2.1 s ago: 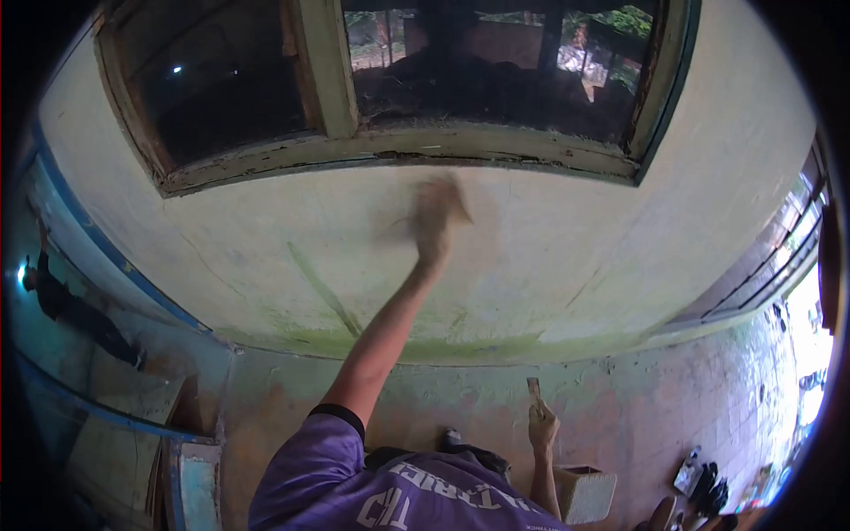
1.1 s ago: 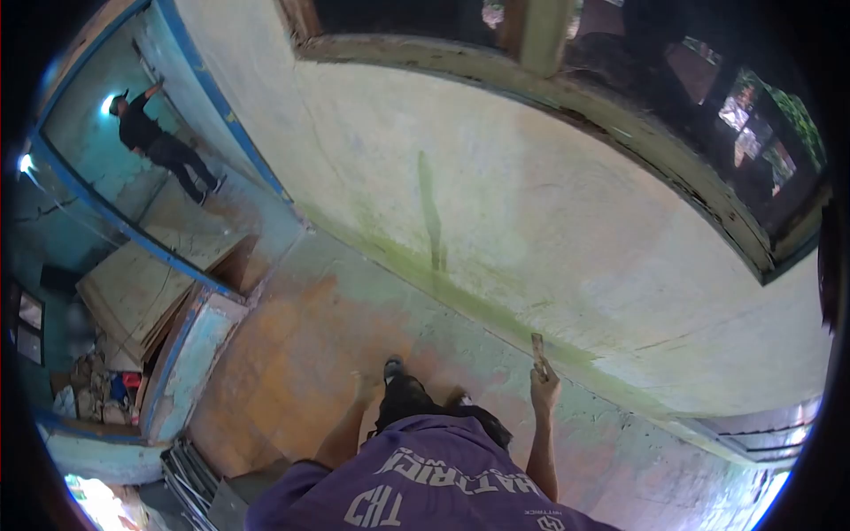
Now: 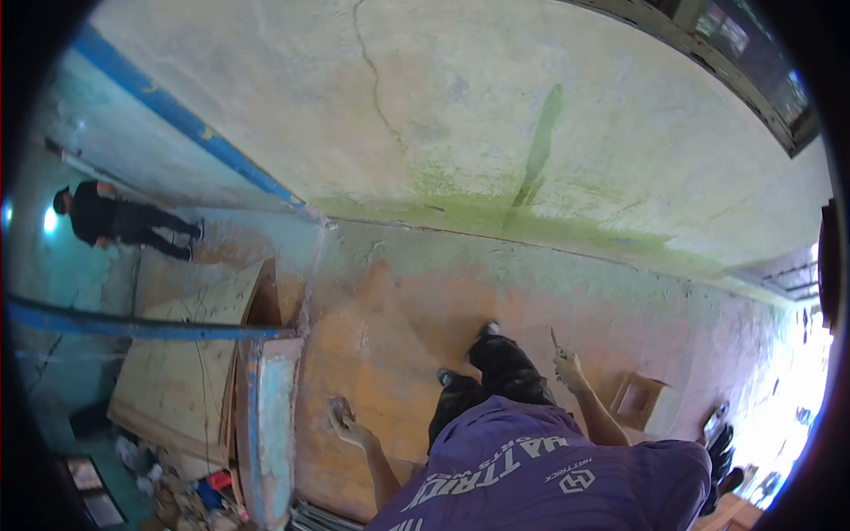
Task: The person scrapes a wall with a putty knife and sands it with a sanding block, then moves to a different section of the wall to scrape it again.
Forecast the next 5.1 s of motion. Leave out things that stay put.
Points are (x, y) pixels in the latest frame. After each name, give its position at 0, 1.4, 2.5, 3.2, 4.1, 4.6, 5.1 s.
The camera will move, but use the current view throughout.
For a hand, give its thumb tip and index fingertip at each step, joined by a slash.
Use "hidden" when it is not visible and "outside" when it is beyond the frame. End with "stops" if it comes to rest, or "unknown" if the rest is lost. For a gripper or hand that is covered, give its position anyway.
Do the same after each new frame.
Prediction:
metal putty knife: (556, 348) (431, 133) (442, 210) (476, 210) (477, 211) (472, 208) (469, 207)
folded sandpaper sanding block: (340, 410) (401, 309) (402, 309) (440, 247) (464, 221) stops
left hand: (343, 415)/(331, 405) (407, 317)/(408, 312) (404, 317)/(405, 310) (442, 253)/(443, 249) (468, 224)/(471, 223) stops
right hand: (556, 358)/(553, 353) (426, 149)/(427, 135) (437, 214)/(447, 207) (476, 201)/(477, 206) (479, 200)/(477, 204) (473, 197)/(470, 202) (471, 197)/(470, 201)

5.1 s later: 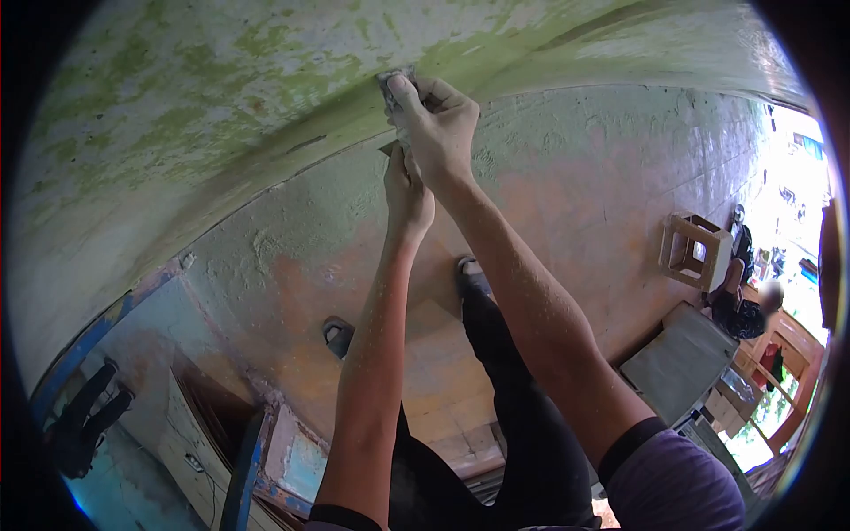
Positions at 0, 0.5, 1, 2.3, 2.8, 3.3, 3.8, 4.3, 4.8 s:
metal putty knife: (400, 112) (370, 120) (326, 149) (272, 180) (281, 185) (248, 193) (238, 201) outside outside
folded sandpaper sanding block: (392, 150) (365, 158) (327, 186) (287, 211) (301, 213) (268, 214) (267, 227) (397, 519) outside
left hand: (416, 146)/(424, 141) (406, 155)/(396, 144) (344, 179)/(351, 170) (287, 209)/(306, 203) (292, 206)/(311, 213) (260, 212)/(286, 214) (258, 219)/(283, 223) outside/(389, 513) outside
right hand: (396, 81)/(394, 93) (359, 87)/(361, 97) (312, 125)/(326, 142) (244, 159)/(263, 158) (252, 164)/(277, 167) (217, 178)/(238, 180) (189, 181)/(216, 170) outside (701, 522)/(687, 529)

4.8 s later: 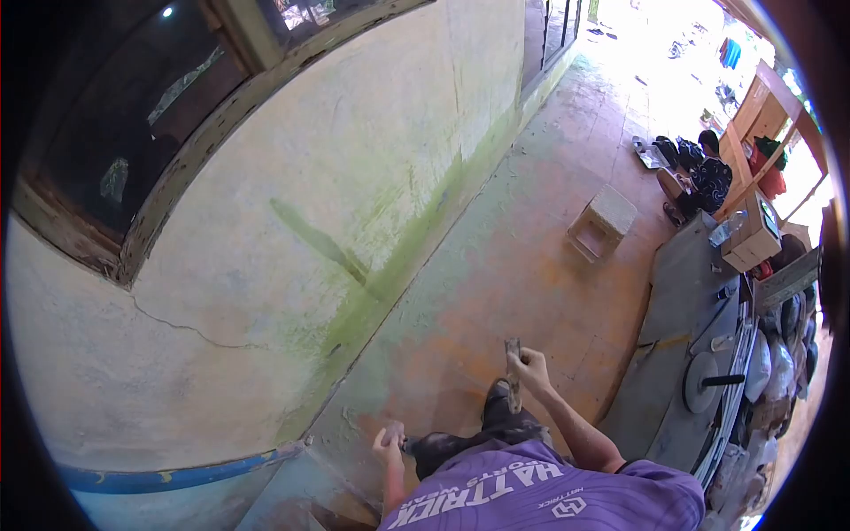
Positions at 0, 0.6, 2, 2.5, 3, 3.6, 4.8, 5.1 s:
metal putty knife: (513, 373) (547, 263) (375, 302) (365, 296) (361, 291) (362, 289) (362, 301) (361, 303)
folded sandpaper sanding block: (393, 433) (442, 337) (390, 306) (378, 302) (372, 297) (372, 295) (374, 305) (372, 308)
left hand: (394, 431)/(385, 426) (449, 332)/(444, 332) (384, 306)/(392, 306) (375, 303)/(379, 302) (368, 300)/(373, 298) (370, 296)/(372, 296) (370, 308)/(376, 307) (368, 310)/(374, 309)
right hand: (510, 354)/(511, 365) (543, 238)/(545, 251) (366, 295)/(373, 296) (358, 293)/(367, 293) (353, 288)/(362, 290) (355, 283)/(358, 286) (353, 295)/(360, 298) (352, 298)/(360, 300)

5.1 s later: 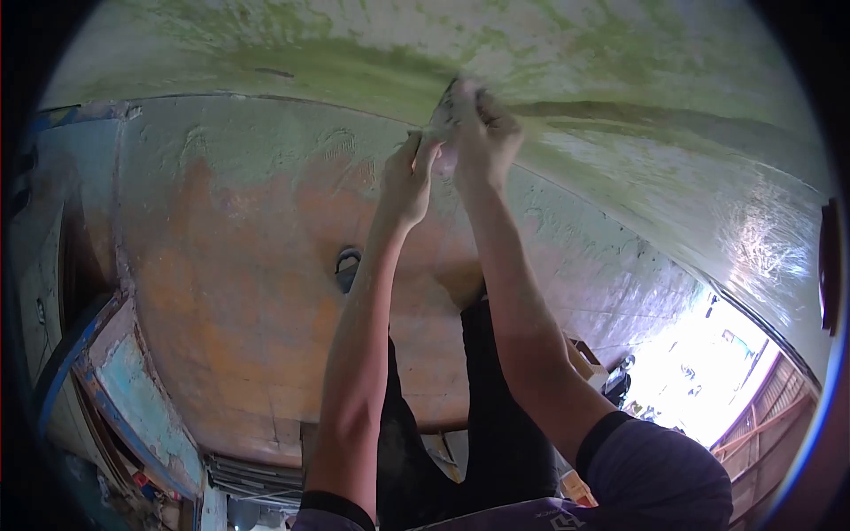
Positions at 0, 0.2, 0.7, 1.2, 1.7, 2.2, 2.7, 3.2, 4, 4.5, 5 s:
metal putty knife: (445, 118) (453, 106) (484, 126) (607, 121) hidden (680, 425) (662, 487) (646, 520) (792, 296) (743, 249) (755, 251)
folded sandpaper sanding block: (438, 153) (444, 156) (474, 180) (569, 185) (725, 492) outside outside outside hidden hidden hidden
left hand: (429, 147)/(433, 153) (432, 142)/(436, 150) (470, 162)/(468, 173) (572, 166)/(554, 177) (757, 481)/(753, 432) outside outside outside unknown
right hand: (461, 87)/(457, 115) (462, 78)/(457, 92) (503, 95)/(500, 126) (659, 107)/(632, 138) unknown

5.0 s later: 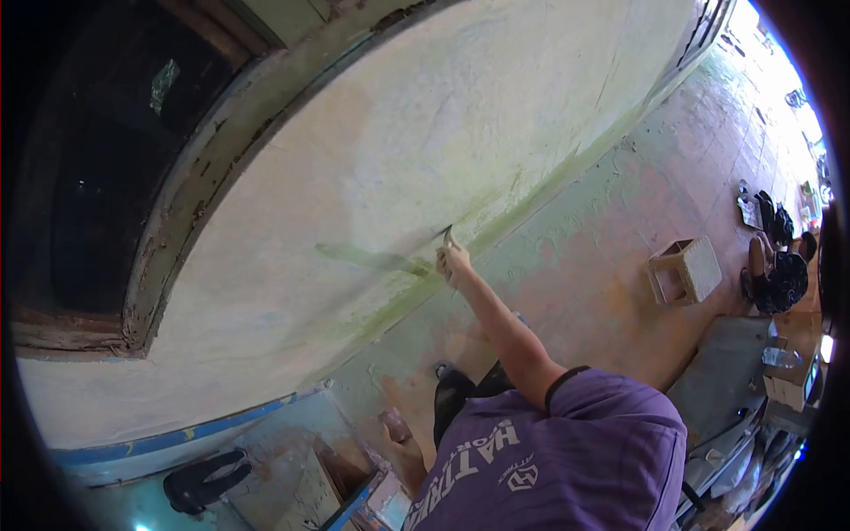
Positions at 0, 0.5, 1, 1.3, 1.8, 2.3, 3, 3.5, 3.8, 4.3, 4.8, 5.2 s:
metal putty knife: (446, 244) (436, 254) (465, 266) (510, 300) (599, 328) (608, 315) (461, 266) stops
folded sandpaper sanding block: (394, 425) (421, 424) (428, 431) (451, 441) (475, 451) (523, 430) (554, 339) stops
left hand: (401, 426)/(389, 419) (425, 426)/(413, 418) (437, 434)/(431, 428) (454, 440)/(446, 438) (484, 445)/(464, 450) (527, 430)/(522, 426) (554, 337)/(553, 334) stops
right hand: (440, 251)/(445, 230) (432, 256)/(433, 250) (460, 270)/(456, 260) (504, 302)/(508, 304) (590, 320)/(595, 332) (593, 313)/(597, 314) (452, 266)/(454, 263) (452, 266)/(458, 264) (447, 271)/(452, 269) (451, 264)/(459, 263) (441, 270)/(447, 267) (442, 269)/(452, 266)

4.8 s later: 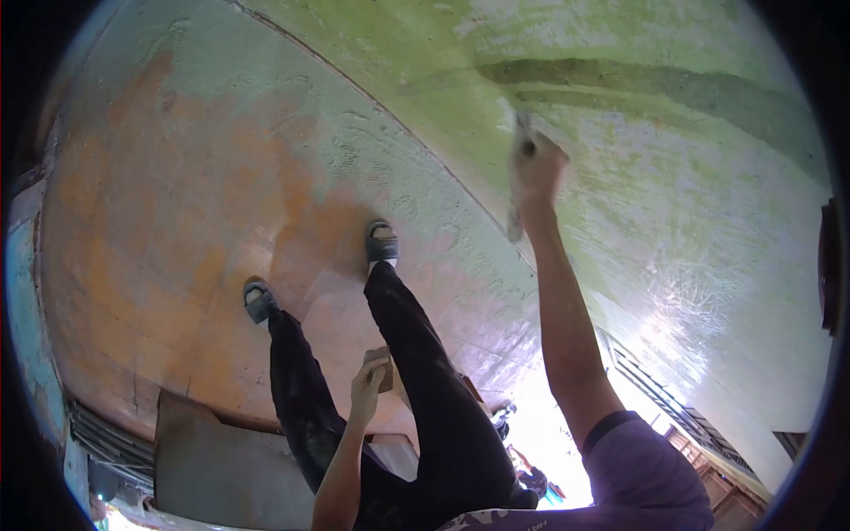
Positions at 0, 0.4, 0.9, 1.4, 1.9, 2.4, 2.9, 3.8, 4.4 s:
metal putty knife: (519, 170) (521, 174) (492, 143) (501, 159) (521, 186) (511, 173) (467, 135) (513, 510) hidden
folded sandpaper sanding block: (380, 368) (379, 366) (377, 368) (373, 368) (373, 369) (369, 373) (364, 371) outside hidden
left hand: (382, 369)/(386, 362) (381, 366)/(385, 360) (381, 369)/(385, 362) (376, 369)/(380, 362) (375, 368)/(379, 360) (371, 372)/(376, 364) (367, 372)/(372, 364) outside/(248, 529) unknown
right hand: (516, 121)/(518, 134) (524, 128)/(525, 149) (488, 88)/(494, 106) (499, 116)/(502, 129) (517, 143)/(518, 154) (505, 131)/(508, 134) (463, 92)/(468, 98) (520, 503)/(506, 498) unknown

